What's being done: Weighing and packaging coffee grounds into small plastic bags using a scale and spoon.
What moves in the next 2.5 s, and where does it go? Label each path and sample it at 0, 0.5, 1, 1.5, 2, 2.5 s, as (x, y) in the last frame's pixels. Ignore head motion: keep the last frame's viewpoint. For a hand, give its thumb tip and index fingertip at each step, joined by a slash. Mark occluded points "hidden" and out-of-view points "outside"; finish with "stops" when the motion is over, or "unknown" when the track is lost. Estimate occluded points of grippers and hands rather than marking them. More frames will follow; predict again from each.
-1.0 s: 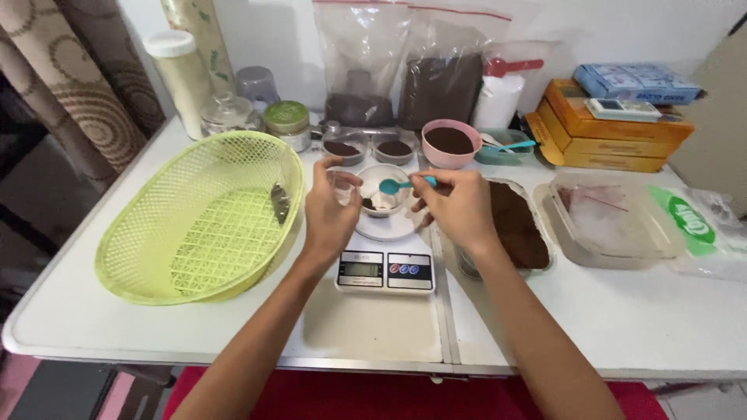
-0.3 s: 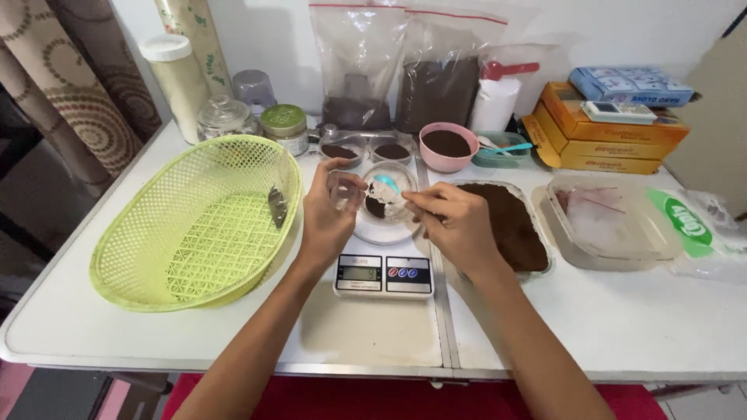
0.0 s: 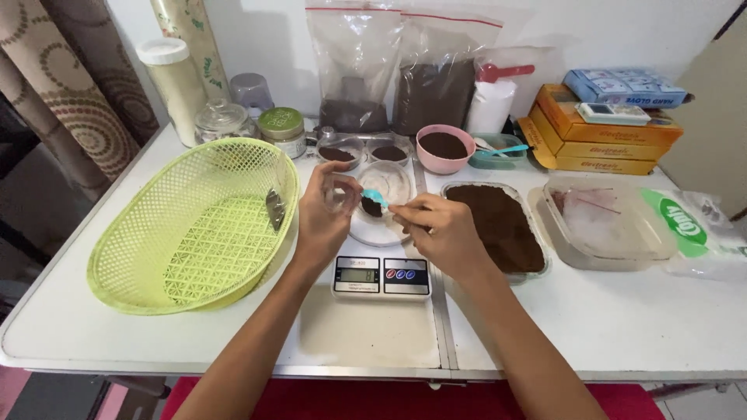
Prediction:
small teal plastic spoon: (379, 199) (386, 190) (401, 200) (382, 213) (376, 204) (391, 196)
left hand: (358, 196)/(350, 165) (366, 197)/(359, 170) (363, 196)/(358, 174) (362, 195)/(354, 170) (356, 197)/(335, 169) (359, 201)/(340, 167)
right hand: (398, 214)/(388, 210) (400, 208)/(393, 204) (406, 212)/(402, 207) (392, 230)/(385, 221) (392, 217)/(389, 210) (406, 207)/(403, 202)

